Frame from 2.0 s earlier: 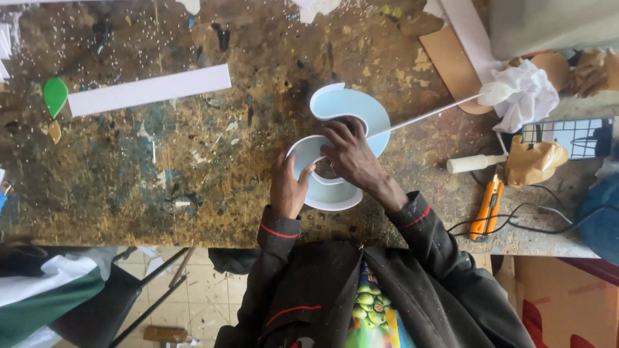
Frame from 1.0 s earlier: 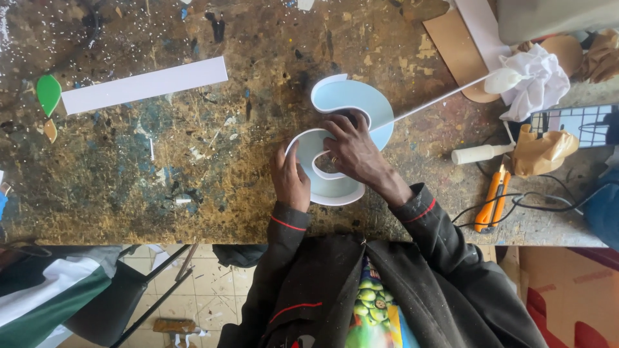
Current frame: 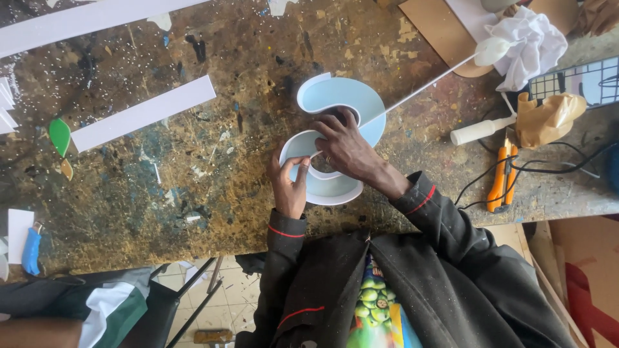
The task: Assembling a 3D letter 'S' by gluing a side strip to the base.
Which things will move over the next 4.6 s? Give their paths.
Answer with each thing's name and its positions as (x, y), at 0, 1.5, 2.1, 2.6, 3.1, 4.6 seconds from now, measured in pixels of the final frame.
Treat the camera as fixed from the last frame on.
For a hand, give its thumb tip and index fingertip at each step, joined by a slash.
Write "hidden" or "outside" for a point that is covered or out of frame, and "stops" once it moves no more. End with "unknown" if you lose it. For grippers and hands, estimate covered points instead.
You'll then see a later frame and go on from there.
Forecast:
white side strip: (389, 108) (409, 129) (403, 144) (403, 163) (399, 179) (408, 194)
white spray bottle with long nozzle: (477, 131) (477, 131) (477, 131) (483, 197) stops
right hand: (324, 151)/(322, 148) (354, 153)/(359, 149) (342, 157)/(344, 155) (339, 160)/(338, 155) (339, 162)/(336, 157) (336, 168)/(333, 160)

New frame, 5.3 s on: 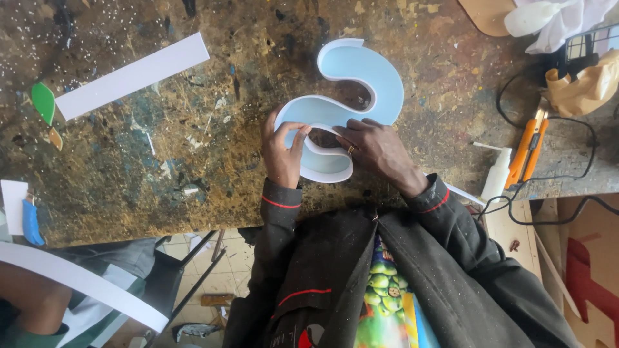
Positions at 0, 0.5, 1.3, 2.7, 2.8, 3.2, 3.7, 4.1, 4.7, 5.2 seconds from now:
white side strip: (331, 130) (332, 131) (329, 132) (326, 134) (327, 135) (325, 135) (328, 136) (411, 176) (374, 162) (382, 163)
translucent glue bottle: (529, 18) (529, 18) (529, 18) (529, 18) (529, 18) (529, 18) (529, 18) (529, 18) (529, 18) (513, 22)
left hand: (308, 127)/(304, 127) (306, 127)/(307, 125) (308, 129)/(312, 124) (309, 125)/(309, 124) (309, 125)/(309, 124) (308, 127)/(305, 129) (314, 134)/(314, 126) (338, 150)/(321, 124) (360, 171)/(334, 130) (355, 169)/(335, 132)
right hand: (337, 140)/(339, 136) (335, 143)/(343, 140) (334, 141)/(335, 140) (334, 145)/(340, 145) (335, 146)/(340, 142) (333, 145)/(336, 138) (334, 144)/(335, 138) (334, 141)/(334, 138) (391, 126)/(381, 114) (495, 22)/(514, 43)

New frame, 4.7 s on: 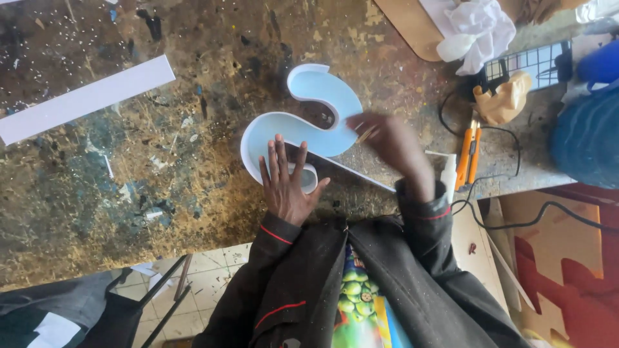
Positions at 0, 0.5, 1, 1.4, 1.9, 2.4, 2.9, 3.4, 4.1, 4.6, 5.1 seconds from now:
white side strip: (343, 169) (350, 170) (323, 158) (295, 144) (296, 144) (314, 152) (335, 161) (340, 168) (390, 192) (389, 193) (314, 155)
translucent glue bottle: (456, 46) (446, 47) (339, 145) (315, 135) (318, 136) (327, 138) (352, 137) (396, 96) stops
left hand: (331, 179)/(304, 141) (326, 179)/(305, 143) (324, 176)/(309, 143) (321, 169)/(308, 141) (321, 170)/(308, 142) (322, 171)/(308, 142) (321, 174)/(308, 142) (324, 177)/(304, 143) (296, 164)/(309, 146) (295, 146)/(293, 148) (292, 140)/(295, 143)
right hand: (356, 134)/(346, 124) (432, 46)/(449, 63) (325, 145)/(338, 129) (301, 127)/(312, 117) (304, 127)/(314, 117) (312, 127)/(322, 119) (332, 128)/(344, 118) (382, 103)/(401, 86) (326, 166)/(321, 159) (325, 166)/(320, 160) (328, 172)/(320, 165)

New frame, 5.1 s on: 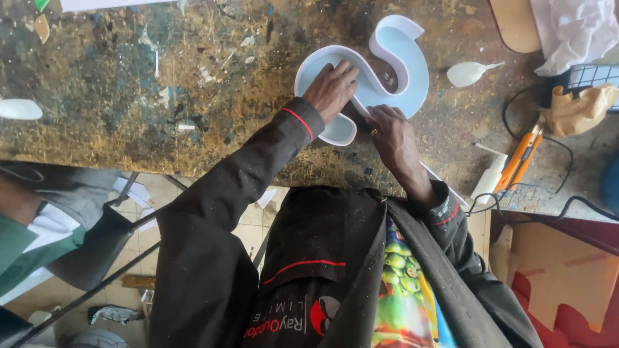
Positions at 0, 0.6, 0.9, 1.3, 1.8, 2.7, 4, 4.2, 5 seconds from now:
light blue 3D letter S: (364, 83) (363, 84) (363, 83) (362, 82) (363, 80) (371, 82) (367, 72) (368, 71) (363, 75)
white side strip: (361, 107) (363, 110) (363, 110) (381, 144) (356, 102) (360, 101) (354, 94) stops
left hand: (341, 88)/(343, 92) (347, 87)/(346, 94) (349, 88)/(346, 94) (354, 86)/(349, 92) (344, 93)/(351, 86) (363, 92)/(353, 99) (350, 70)/(346, 80) (350, 68)/(349, 85) (355, 104)/(351, 101)
right hand: (373, 125)/(366, 117) (367, 119)/(371, 129) (360, 117)/(372, 127) (360, 109)/(361, 112) (361, 104)/(376, 123) (362, 103)/(372, 126) (358, 100)/(356, 97) (359, 105)/(357, 104) (357, 111)/(351, 104)

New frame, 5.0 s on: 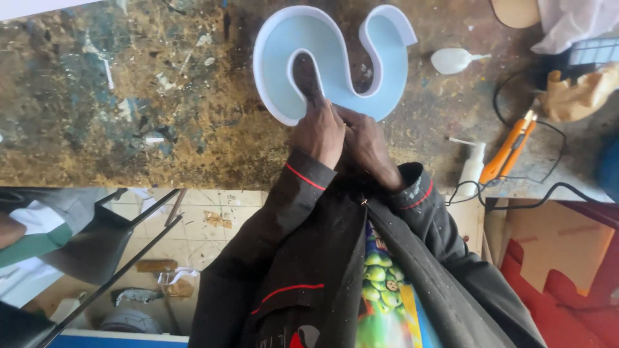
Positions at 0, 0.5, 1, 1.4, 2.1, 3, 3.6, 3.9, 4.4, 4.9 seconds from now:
light blue 3D letter S: (333, 72) (329, 66) (330, 65) (330, 65) (335, 57) (345, 54) (364, 79) (365, 80) (365, 74) (370, 40)
white side strip: (322, 92) (363, 160) (363, 164) (367, 167) (355, 158) (304, 163) (237, 94) (235, 82) (240, 64) (262, 38)
white spray bottle with long nozzle: (471, 171) (475, 158) (518, 56) (510, 57) (493, 102) stops
left hand: (327, 104)/(324, 100) (325, 97)/(316, 92) (324, 97)/(318, 96) (327, 94)/(320, 100) (325, 86)/(321, 93) (315, 71)/(315, 75) (330, 60)/(339, 56) (333, 63)/(341, 61) (331, 69)/(342, 64) (333, 52)/(340, 38)
right hand: (328, 117)/(322, 106) (455, 154)/(479, 135) (514, 68)/(544, 48) (486, 100)/(507, 89) (367, 187)/(365, 173) (349, 145)/(370, 112) (314, 193)/(317, 160) (314, 195)/(311, 166) (363, 121)/(363, 111) (374, 50)/(380, 35)

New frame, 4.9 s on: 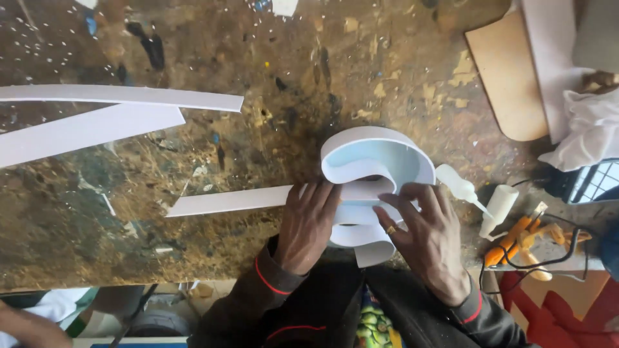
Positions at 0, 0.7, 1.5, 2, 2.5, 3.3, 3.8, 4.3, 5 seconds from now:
white side strip: (261, 198) (250, 193) (317, 188) (318, 186) (319, 188) (314, 188) (316, 189) (317, 189) (275, 228)
left hand: (335, 195)/(341, 181) (314, 194)/(304, 181) (311, 188)/(310, 180) (309, 185)/(309, 182) (310, 186)/(312, 182) (302, 189)/(305, 189) (303, 189)/(305, 187) (306, 191)/(307, 187) (318, 200)/(304, 187)
right hand: (378, 208)/(384, 195) (357, 194)/(362, 191) (353, 192)/(360, 193) stops

